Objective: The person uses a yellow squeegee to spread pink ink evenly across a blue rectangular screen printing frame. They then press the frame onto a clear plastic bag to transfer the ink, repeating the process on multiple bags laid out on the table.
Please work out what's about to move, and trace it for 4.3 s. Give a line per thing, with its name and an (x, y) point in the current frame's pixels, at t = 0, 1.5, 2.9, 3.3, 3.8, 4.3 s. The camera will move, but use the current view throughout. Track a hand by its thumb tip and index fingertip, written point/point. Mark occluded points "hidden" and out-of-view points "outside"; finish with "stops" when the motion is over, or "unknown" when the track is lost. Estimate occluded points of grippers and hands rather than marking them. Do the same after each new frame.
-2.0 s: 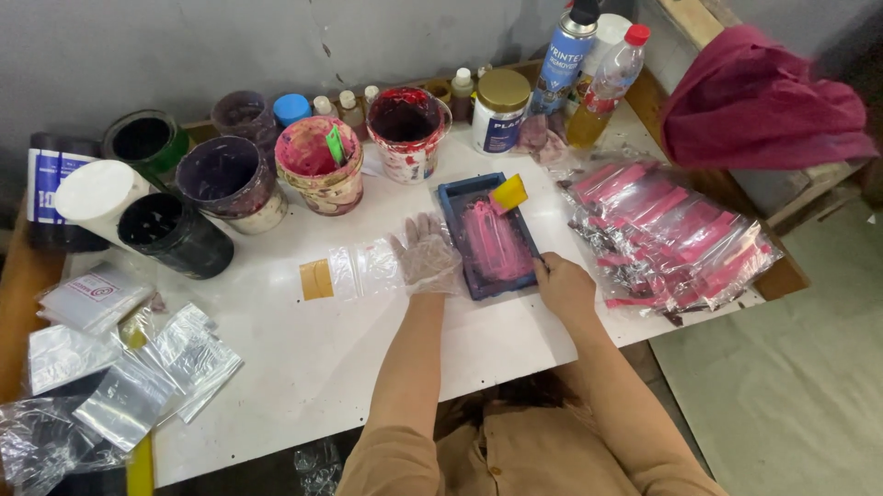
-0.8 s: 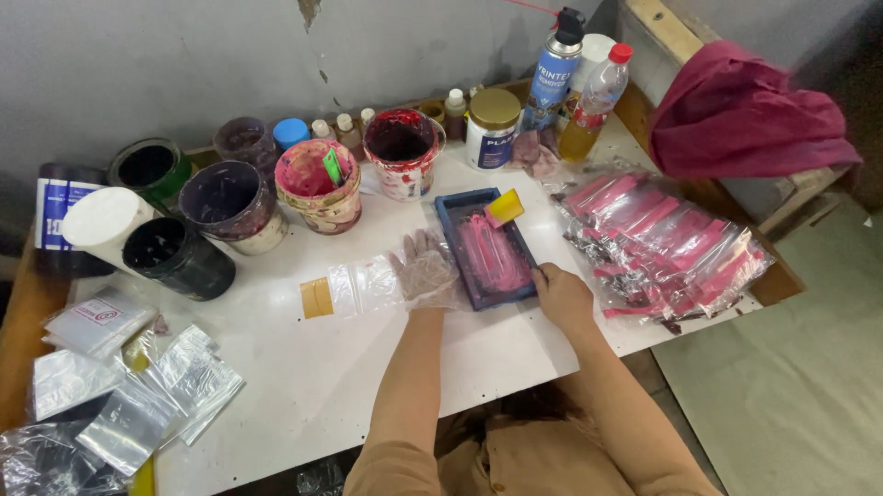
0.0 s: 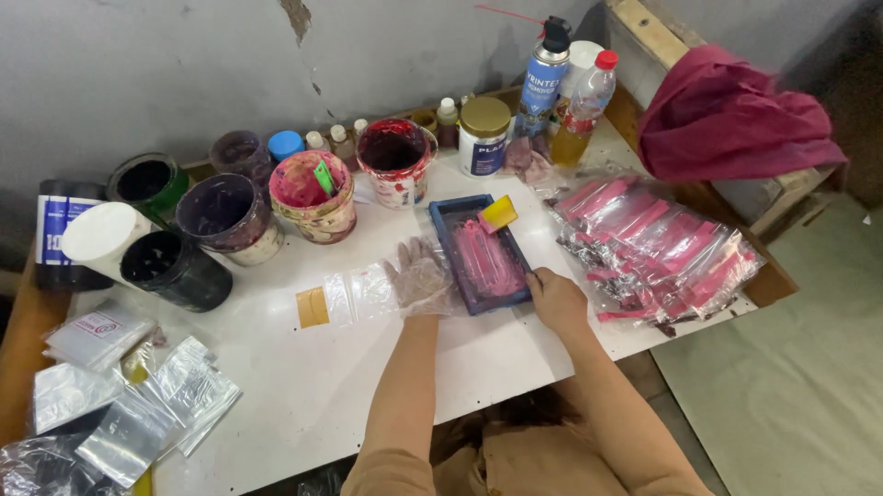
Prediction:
blue screen printing frame: (481, 254) (496, 260) (260, 353) (260, 353) (260, 353) (259, 361)
left hand: (438, 267)/(428, 240) (421, 284)/(419, 280) (225, 427)/(215, 417) (396, 304)/(389, 290) (289, 355)/(288, 350) (185, 398)/(179, 388)
right hand: (530, 275)/(531, 278) (551, 288)/(548, 288) (341, 379)/(342, 365) (489, 285)/(488, 282) (474, 290)/(472, 279) (277, 388)/(300, 350)

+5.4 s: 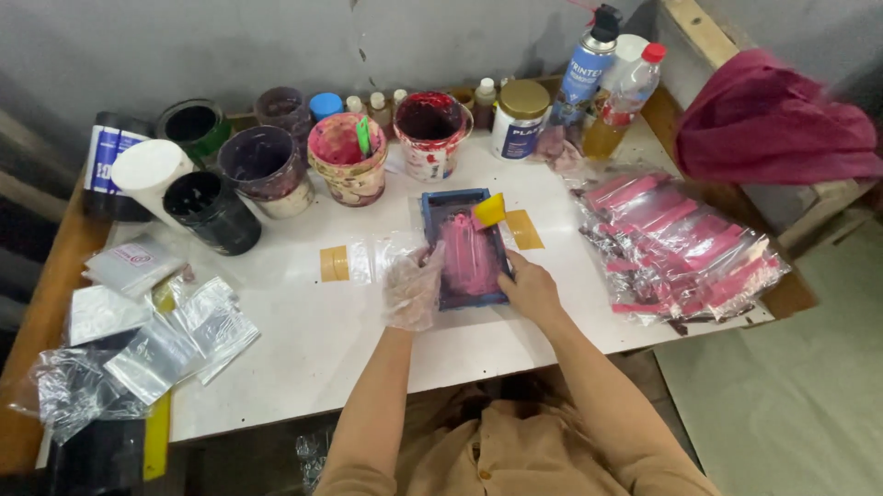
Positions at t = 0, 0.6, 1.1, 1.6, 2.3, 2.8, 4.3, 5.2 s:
left hand: (446, 245)/(431, 250) (444, 261)/(433, 266) (445, 253)/(435, 257) (443, 254)/(432, 260) (445, 253)/(434, 259) (448, 255)/(436, 261) (453, 288)/(437, 216) (435, 265)/(428, 207)
right hand: (499, 278)/(502, 254) (502, 275)/(503, 263) (501, 290)/(505, 276) (499, 290)/(504, 276) (504, 288)/(504, 278) (506, 288)/(504, 278) (507, 289)/(508, 278) (494, 263)/(499, 262)

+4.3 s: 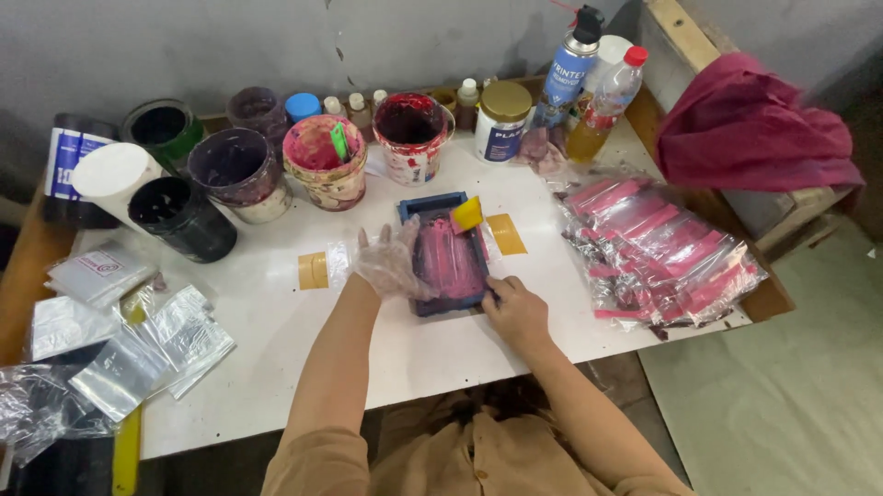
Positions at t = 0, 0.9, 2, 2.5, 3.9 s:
blue screen printing frame: (446, 255) (430, 245) (421, 238) (427, 244) (437, 244)
yellow squeegee: (466, 215) (466, 215) (436, 217) (447, 280) (456, 271)
left hand: (433, 292)/(417, 218) (414, 269)/(407, 210) (407, 286)/(397, 208) (420, 297)/(406, 216) (428, 286)/(412, 214)
right hand: (488, 293)/(489, 282) (474, 267)/(479, 266) (441, 224)/(439, 221) (457, 276)/(456, 282) (466, 266)/(466, 275)

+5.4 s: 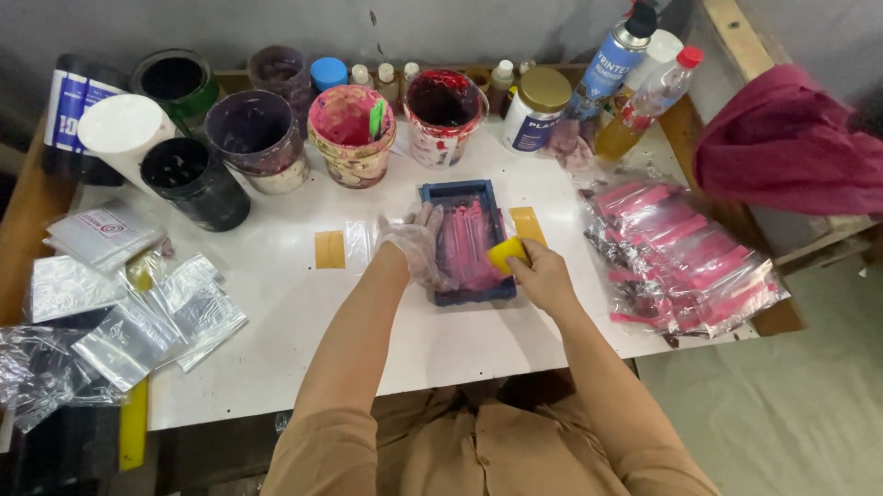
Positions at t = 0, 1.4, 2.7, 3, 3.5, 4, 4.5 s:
blue screen printing frame: (466, 242) (470, 241) (468, 241) (469, 243) (538, 213) (457, 234) (417, 240)
left hand: (456, 282)/(445, 210) (420, 223)/(395, 205) (421, 219)/(396, 202) (422, 218)/(397, 202) (415, 214)/(395, 195) (381, 256)/(369, 267) (398, 254)/(378, 254)
right hand: (511, 260)/(513, 245) (503, 275)/(519, 265) (510, 277)/(516, 276) (509, 277)/(515, 277) (566, 261)/(572, 264) (497, 276)/(508, 279) (453, 277)/(464, 282)

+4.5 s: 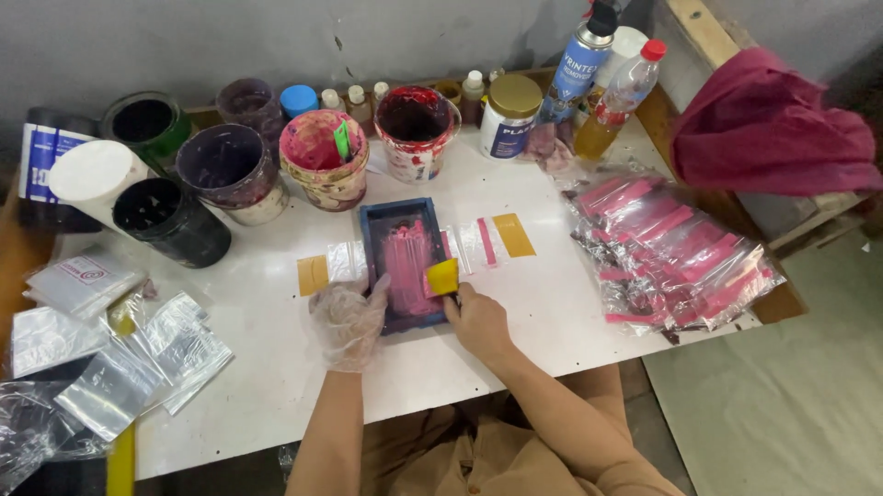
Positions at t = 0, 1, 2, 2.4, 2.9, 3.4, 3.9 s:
yellow squeegee: (441, 278) (441, 278) (441, 278) (441, 278) (444, 301) (405, 287) (359, 244)
left hand: (387, 281)/(368, 282) (380, 273)/(364, 276) (368, 267)/(356, 274) (366, 288)/(330, 245) (387, 302)/(376, 231) (373, 269)/(382, 226) (365, 258)/(378, 222)
right hand: (446, 300)/(457, 303) (439, 295)/(451, 300) (438, 296)/(450, 295) (487, 277)/(483, 270) (453, 268)/(464, 257) (442, 271)/(454, 253) (433, 247)/(423, 234)

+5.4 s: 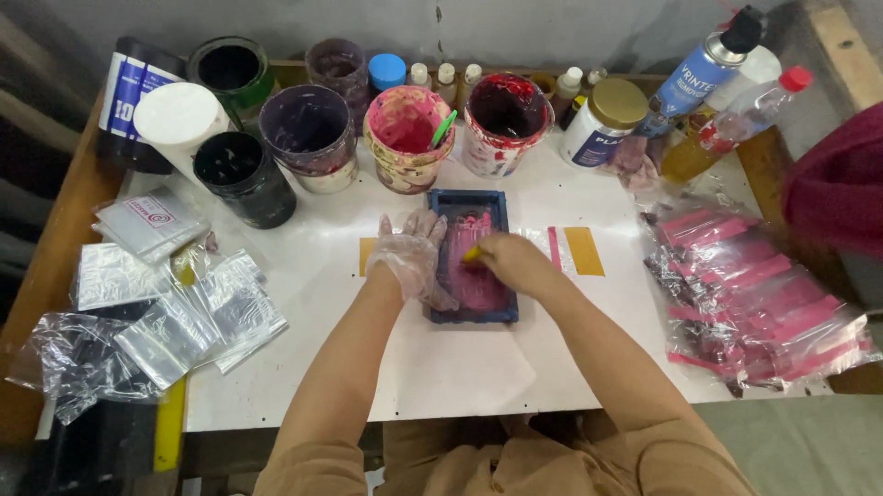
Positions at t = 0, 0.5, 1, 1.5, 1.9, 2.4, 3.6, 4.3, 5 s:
yellow squeegee: (473, 255) (464, 224) (470, 282) (467, 224) (469, 262) (482, 307) stops
left hand: (437, 240)/(455, 213) (437, 242)/(458, 219) (431, 245)/(457, 217) (429, 249)/(456, 220) (428, 260)/(457, 218) (454, 308)/(447, 217) (417, 213)/(353, 196) (415, 221)/(358, 200) (421, 229)/(362, 204)
right hand: (482, 262)/(476, 259) (469, 225)/(468, 227) (479, 284)/(476, 290) (474, 227)/(467, 226) (474, 260)/(471, 266) (488, 313)/(484, 305) (515, 285)/(523, 274) (495, 281)/(509, 265) (498, 281)/(506, 267)

